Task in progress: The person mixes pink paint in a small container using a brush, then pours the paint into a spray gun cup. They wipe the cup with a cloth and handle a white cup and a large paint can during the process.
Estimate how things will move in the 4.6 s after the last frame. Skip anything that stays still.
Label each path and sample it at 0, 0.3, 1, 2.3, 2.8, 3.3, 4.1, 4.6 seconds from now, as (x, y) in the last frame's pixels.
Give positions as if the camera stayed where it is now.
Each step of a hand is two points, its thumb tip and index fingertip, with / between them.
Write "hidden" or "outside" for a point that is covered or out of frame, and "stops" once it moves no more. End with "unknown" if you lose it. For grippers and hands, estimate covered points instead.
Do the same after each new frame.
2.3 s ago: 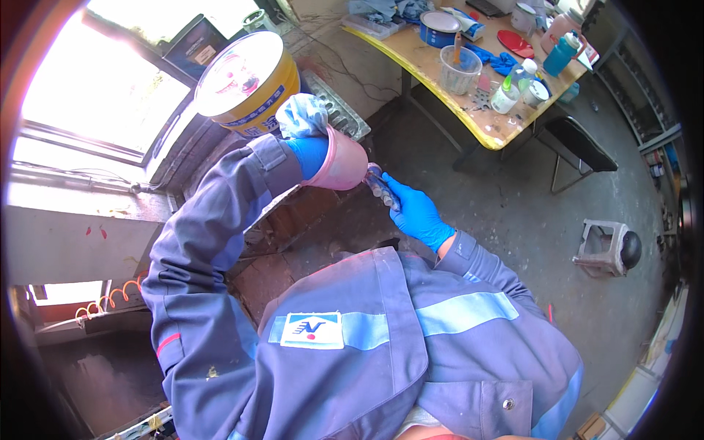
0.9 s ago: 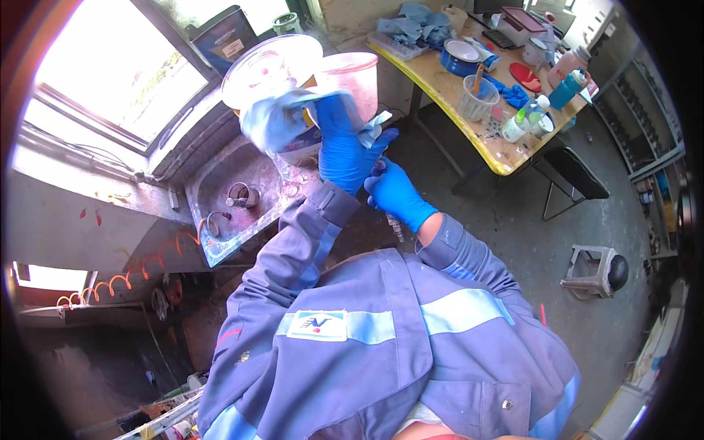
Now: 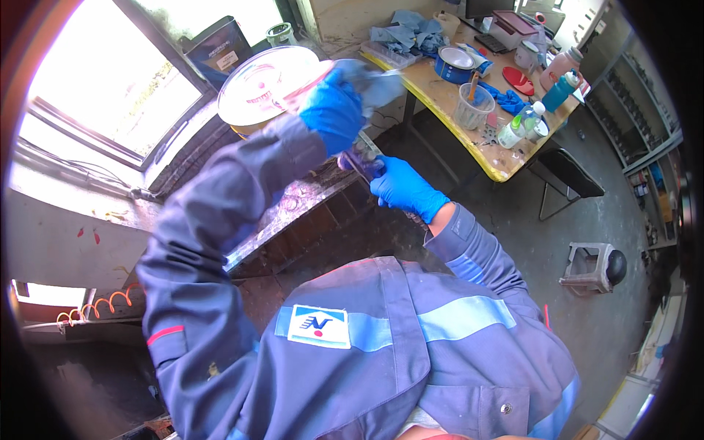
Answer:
blue spray gun with pink-stained cup: (352, 159) (323, 177) (336, 131) (334, 142) (328, 162) (348, 102) (349, 133) (357, 144)
light blue wiping cloth: (372, 84) (346, 124) (385, 127) (360, 79) (393, 105) (370, 148) (333, 196) (342, 188)
left hand: (362, 127)/(363, 105) (309, 128)/(310, 118) (343, 147)/(348, 122) (322, 71)/(291, 54) (292, 79)/(317, 65) (354, 149)/(342, 115) (330, 185)/(360, 172) (325, 150)/(353, 148)
right hand: (373, 182)/(366, 177) (374, 207)/(361, 193) (361, 202)/(351, 199) (361, 191)/(345, 186) (371, 217)/(348, 204) (368, 171)/(365, 167) (384, 208)/(372, 200) (388, 200)/(379, 191)

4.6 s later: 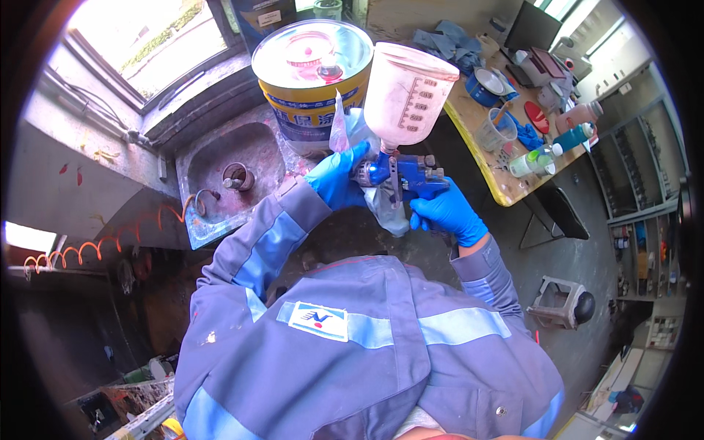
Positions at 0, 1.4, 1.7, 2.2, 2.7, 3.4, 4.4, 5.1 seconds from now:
blue spray gun with pink-stained cup: (394, 141) (385, 191) (319, 213) (122, 290) (93, 390) (123, 436) (101, 422) (101, 422)
light blue wiping cloth: (368, 181) (176, 112) (196, 283) (175, 346) (148, 377) (168, 426) (135, 435) (121, 417)
round pink spray cup lid: (309, 49) (222, 126) (231, 282) (192, 341) (137, 367) (163, 404) (135, 401) (127, 411)
left hand: (362, 139)/(388, 144) (206, 134)/(197, 117) (220, 293)/(218, 272) (193, 343)/(189, 342) (154, 376)/(152, 375) (153, 406)/(168, 414) (138, 430)/(139, 427) (124, 428)/(132, 435)
right hand: (413, 204)/(403, 193) (401, 222)/(393, 202) (347, 231)/(336, 227) (167, 283)/(153, 286) (105, 371)/(106, 372) (120, 416)/(121, 416) (122, 392)/(129, 413) (118, 409)/(120, 418)

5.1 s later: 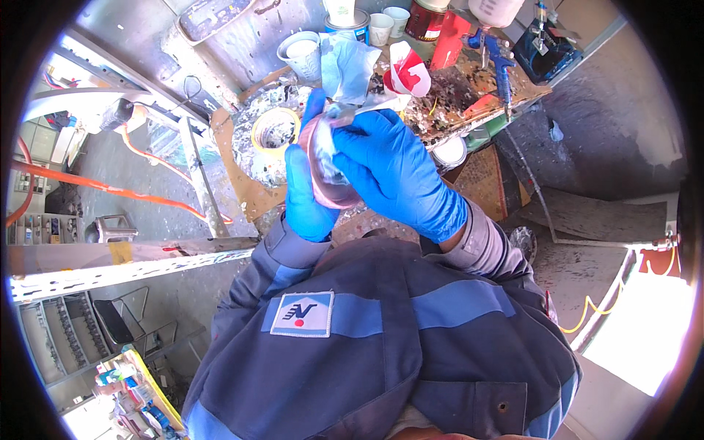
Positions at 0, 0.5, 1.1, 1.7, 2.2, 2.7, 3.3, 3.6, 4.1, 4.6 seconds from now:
light blue wiping cloth: (333, 141) (327, 153) (392, 92) (318, 139) (405, 82) (388, 62) (365, 46) (340, 56) (340, 97) (369, 96)
round pink spray cup lid: (328, 163) (320, 160) (361, 133) (357, 203) (355, 157) (349, 137) (337, 124) (329, 126) (325, 84) (302, 118)
left hand: (278, 142)/(324, 93) (291, 128)/(332, 100) (388, 173)/(335, 70) (365, 185)/(379, 142) (361, 164)/(355, 137) (339, 142)/(334, 106) (324, 114)/(320, 85) (301, 122)/(308, 94) (268, 104)/(314, 78) (240, 126)/(289, 103)
right hand: (349, 158)/(334, 136) (351, 176)/(345, 162) (405, 108)/(395, 91) (358, 173)/(364, 156) (394, 98)/(405, 100) (401, 99)/(392, 78) (382, 92)/(373, 62) (377, 99)/(378, 64) (337, 169)/(358, 111) (386, 146)/(370, 109)

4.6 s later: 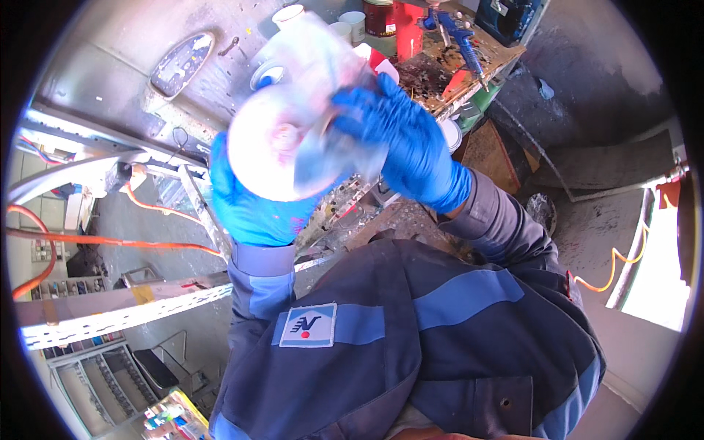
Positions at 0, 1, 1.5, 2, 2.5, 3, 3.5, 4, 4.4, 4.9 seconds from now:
light blue wiping cloth: (328, 104) (361, 113) (366, 119) (342, 131) (294, 86) (347, 144) (331, 79) (293, 191) (322, 163) (311, 158)
round pink spray cup lid: (280, 141) (343, 140) (350, 148) (319, 124) (349, 149) (332, 127) (345, 148) (333, 189) (313, 165) (299, 161)
left hand: (226, 162)/(266, 130) (330, 156)/(330, 107) (327, 142)/(331, 119) (253, 130)/(288, 100) (286, 134)/(302, 115) (270, 127)/(299, 105) (313, 126)/(290, 97) (266, 143)/(308, 117) (269, 165)/(310, 117) (249, 157)/(297, 111)
right hand: (359, 145)/(330, 116) (382, 98)/(369, 82) (369, 113)/(369, 92) (338, 138)/(348, 99) (322, 84)/(320, 74) (339, 144)/(366, 87) (343, 84)/(329, 87) (316, 162)/(282, 136) (321, 185)/(311, 156) (315, 185)/(307, 166)

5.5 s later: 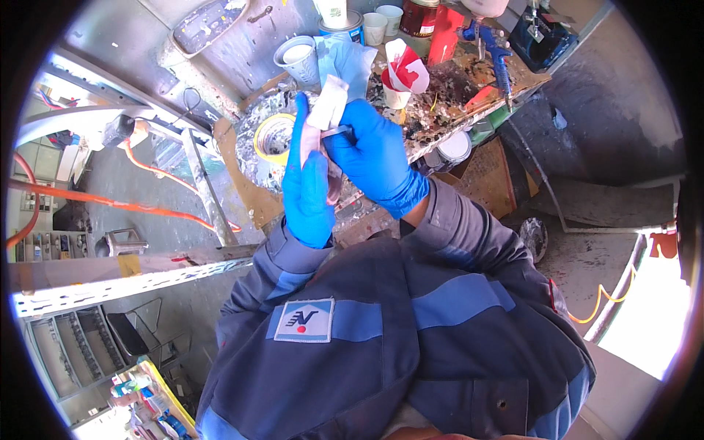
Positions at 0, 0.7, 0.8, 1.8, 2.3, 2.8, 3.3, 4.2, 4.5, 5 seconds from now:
blue spray gun with pink-stained cup: (482, 27) (482, 27) (482, 27) (482, 27) (483, 7) (500, 9) outside outside stops
light blue wiping cloth: (326, 112) (322, 63) (320, 67) (324, 72) stops
round pink spray cup lid: (324, 165) (257, 174) (260, 177) outside outside outside hidden hidden hidden hidden
left hand: (299, 138)/(304, 100) (201, 172)/(263, 130) (208, 173)/(267, 135) (424, 144)/(414, 102) (508, 6)/outside (532, 10)/outside unknown
right hand: (323, 138)/(326, 120) (325, 74)/(340, 62) (326, 80)/(343, 64) outside outside outside (493, 117)/(486, 81) (315, 11)/(313, 8) outside outside

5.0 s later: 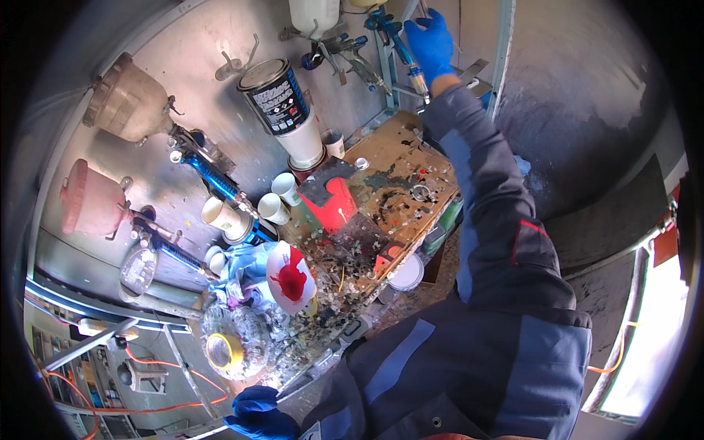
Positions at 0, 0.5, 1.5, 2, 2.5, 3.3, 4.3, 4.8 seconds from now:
small paint brush: hidden hidden (474, 44) (229, 401) hidden hidden hidden hidden
left hand: (223, 419)/(264, 401) (244, 425)/(278, 407) (263, 412)/(297, 400) outside/(192, 434) unknown
right hand: (394, 28)/(411, 21) (405, 38)/(405, 37) (479, 50)/(478, 54) (285, 378)/(268, 368) outside outside (383, 402)/(287, 338) (383, 333)/(374, 337)

